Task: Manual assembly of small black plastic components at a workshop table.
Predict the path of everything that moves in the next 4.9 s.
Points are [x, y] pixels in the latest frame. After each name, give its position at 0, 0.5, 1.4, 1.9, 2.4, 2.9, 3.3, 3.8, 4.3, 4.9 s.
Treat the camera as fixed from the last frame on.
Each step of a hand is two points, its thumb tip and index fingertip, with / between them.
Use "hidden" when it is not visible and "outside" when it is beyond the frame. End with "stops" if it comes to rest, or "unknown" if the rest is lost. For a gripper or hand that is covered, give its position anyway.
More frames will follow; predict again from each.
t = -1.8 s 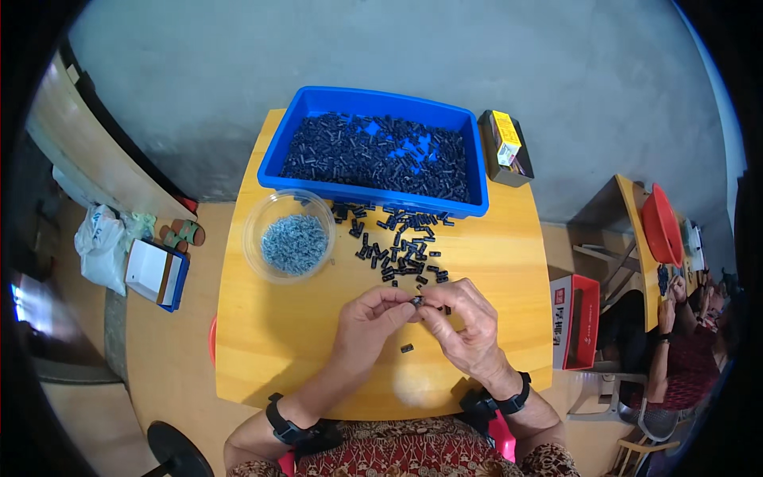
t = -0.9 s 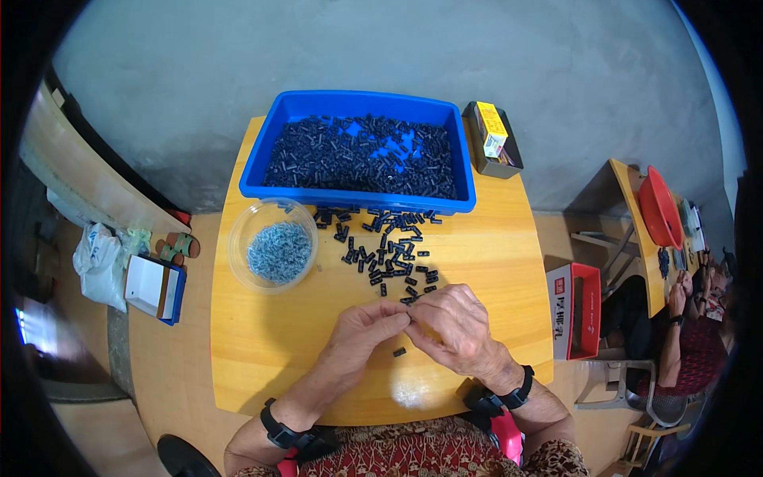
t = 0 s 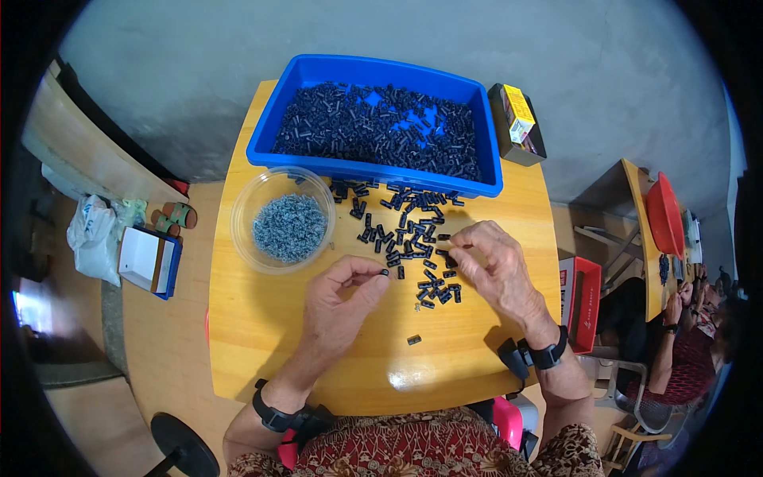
small black plastic clip piece: [385, 273] [367, 260] [389, 265] [392, 268] [393, 267] [395, 268] [400, 274] stops
small black plastic clip piece: hidden [419, 238] [396, 275] [400, 277] [404, 275] [411, 273] [414, 271] [409, 274] stops
left hand: [385, 283]/[387, 276] [368, 268]/[367, 260] [386, 273]/[386, 264] [392, 280]/[389, 263] [393, 279]/[389, 265] [392, 279]/[392, 266] [395, 282]/[397, 268] [399, 283]/[399, 271] stops
right hand: [457, 254]/[460, 245] [430, 241]/[429, 233] [413, 280]/[414, 277] [404, 289]/[407, 278] [405, 286]/[408, 275] [417, 277]/[418, 270] [421, 272]/[424, 268] [419, 279]/[423, 274] [416, 281]/[419, 279] [415, 289]/[418, 266]

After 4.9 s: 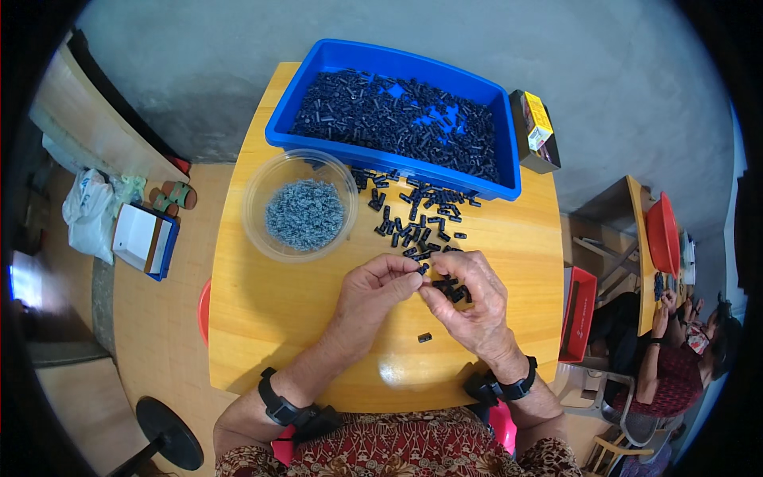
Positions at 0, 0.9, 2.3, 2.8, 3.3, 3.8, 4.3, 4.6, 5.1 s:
small black plastic clip piece: [421, 271] [424, 278] [427, 279] [430, 280] [427, 274] [432, 282] [431, 281] [429, 285] [431, 287]
small black plastic clip piece: [423, 268] [428, 278] [429, 279] [432, 280] [429, 273] [435, 282] [434, 281] [432, 285] [432, 287]
left hand: [414, 277]/[418, 268] [415, 277]/[427, 275] [418, 276]/[431, 279] [427, 287]/[434, 285] [423, 284]/[428, 279] [422, 280]/[434, 285] [426, 285]/[436, 287] [423, 284]/[435, 286] [425, 289]/[434, 293]
right hand: [431, 285]/[438, 263] [424, 293]/[431, 266] [427, 292]/[436, 269] [434, 287]/[439, 269] [431, 294]/[438, 269] [428, 297]/[437, 271] [429, 302]/[437, 271] [430, 297]/[436, 269] [426, 299]/[435, 278]

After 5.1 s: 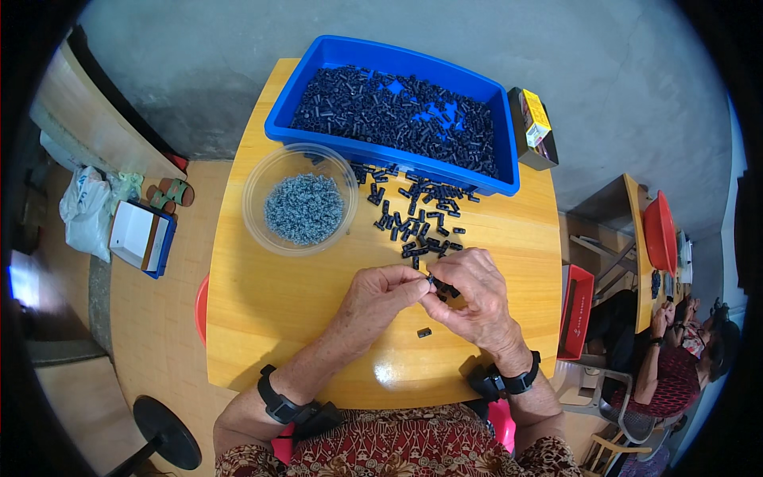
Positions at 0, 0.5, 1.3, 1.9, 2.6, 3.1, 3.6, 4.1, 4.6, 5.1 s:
small black plastic clip piece: [430, 281] [428, 284] [201, 271] hidden hidden hidden hidden hidden hidden hidden
small black plastic clip piece: [432, 281] [429, 285] [204, 272] hidden hidden hidden hidden hidden hidden hidden
small black plastic clip piece: hidden hidden hidden hidden hidden [465, 285] [461, 286] [462, 287] [451, 292] [444, 297]
tiny metal spring: hidden hidden hidden hidden hidden hidden hidden [441, 254] [448, 281] hidden
left hand: [425, 284]/[433, 288] [424, 289]/[431, 295] [196, 282]/[206, 273] [193, 322]/[195, 319] [367, 310]/[371, 300] [409, 270]/[411, 255] [408, 262]/[411, 252] [434, 261]/[435, 245] [445, 284]/[444, 266] [437, 297]/[442, 279]
right hand: [425, 293]/[435, 272] [426, 291]/[435, 287] [457, 281]/[458, 269] [456, 278]/[455, 269] [472, 285]/[472, 276] [477, 292]/[478, 284] [469, 297]/[470, 288] [466, 295]/[472, 275] [446, 304]/[456, 281] [442, 306]/[449, 292]

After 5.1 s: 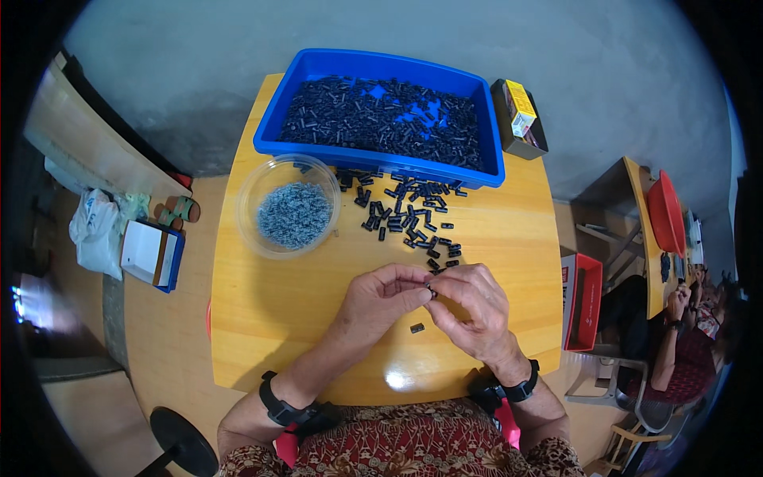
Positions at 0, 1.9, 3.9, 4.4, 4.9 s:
small black plastic clip piece: [432, 292] [355, 241] [391, 266] [390, 268] [396, 275]
tiny metal spring: hidden [378, 306] [396, 264] [393, 270] [399, 275]
left hand: [425, 293]/[430, 275] [354, 253]/[353, 243] [388, 276]/[389, 264] [388, 274]/[387, 263] [395, 284]/[391, 273]
right hand: [431, 301]/[436, 287] [401, 316]/[391, 301] [409, 267]/[407, 259] [404, 270]/[403, 264] [407, 276]/[411, 273]

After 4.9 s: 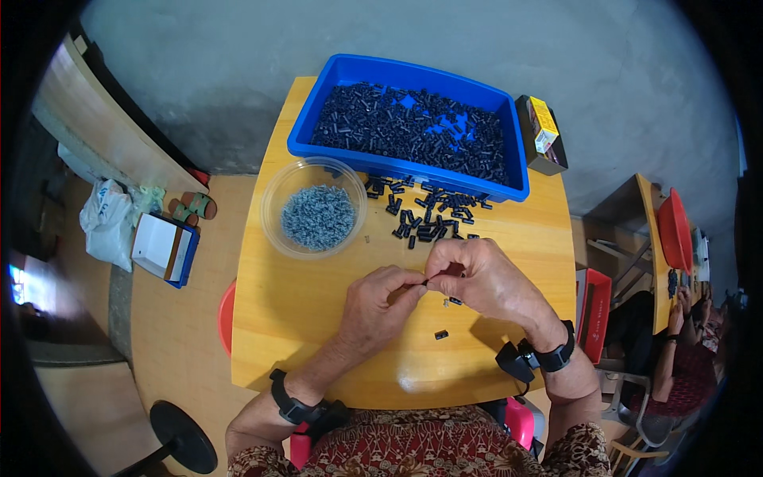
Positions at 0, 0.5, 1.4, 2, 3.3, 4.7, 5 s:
small black plastic clip piece: [423, 283] [422, 283] [419, 276] [415, 276] [394, 264] [440, 297] [420, 279]
tiny metal spring: [427, 283] [425, 283] [420, 276] hidden [394, 264] [440, 297] [420, 279]
left hand: [421, 291]/[418, 280] [418, 289]/[417, 279] [414, 281]/[418, 273] [411, 278]/[419, 272] [393, 269]/[394, 261] [437, 305]/[433, 295] [421, 288]/[417, 282]
right hand: [435, 284]/[438, 282] [436, 282]/[438, 280] [429, 290]/[430, 270] [422, 289]/[421, 269] [482, 263]/[482, 255] [463, 237]/[464, 234] [465, 244]/[466, 239]

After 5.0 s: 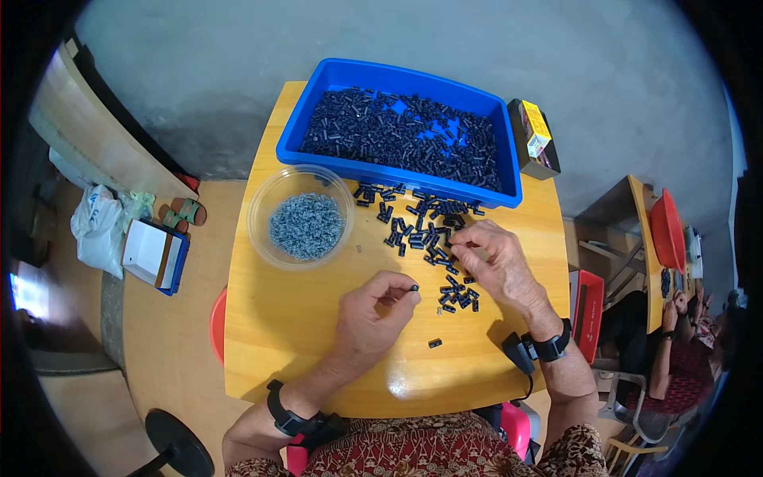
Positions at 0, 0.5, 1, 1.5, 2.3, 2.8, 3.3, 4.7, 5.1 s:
small black plastic clip piece: [414, 287] [369, 270] [386, 271] [406, 277] [409, 279] [411, 279] [409, 278] [423, 286] [420, 290]
tiny metal spring: [414, 287] [369, 270] [386, 271] [406, 277] [409, 279] [411, 279] [409, 278] [423, 286] hidden
small black plastic clip piece: hidden [389, 242] [398, 235] [426, 254] [429, 282] [421, 286] [419, 284] [428, 284] [423, 291]
left hand: [415, 297]/[410, 290] [370, 278]/[365, 267] [387, 279]/[381, 269] [402, 288]/[402, 277] [406, 289]/[408, 277] [412, 290]/[411, 277] [412, 290]/[408, 277] [419, 295]/[420, 287] [416, 297]/[419, 291]
right hand: [458, 250]/[459, 245] [397, 247]/[397, 237] [402, 244]/[406, 239] [428, 256]/[429, 248] [435, 280]/[430, 272] [422, 287]/[428, 285] [422, 287]/[427, 284] [432, 286]/[438, 285] [429, 291]/[434, 294]

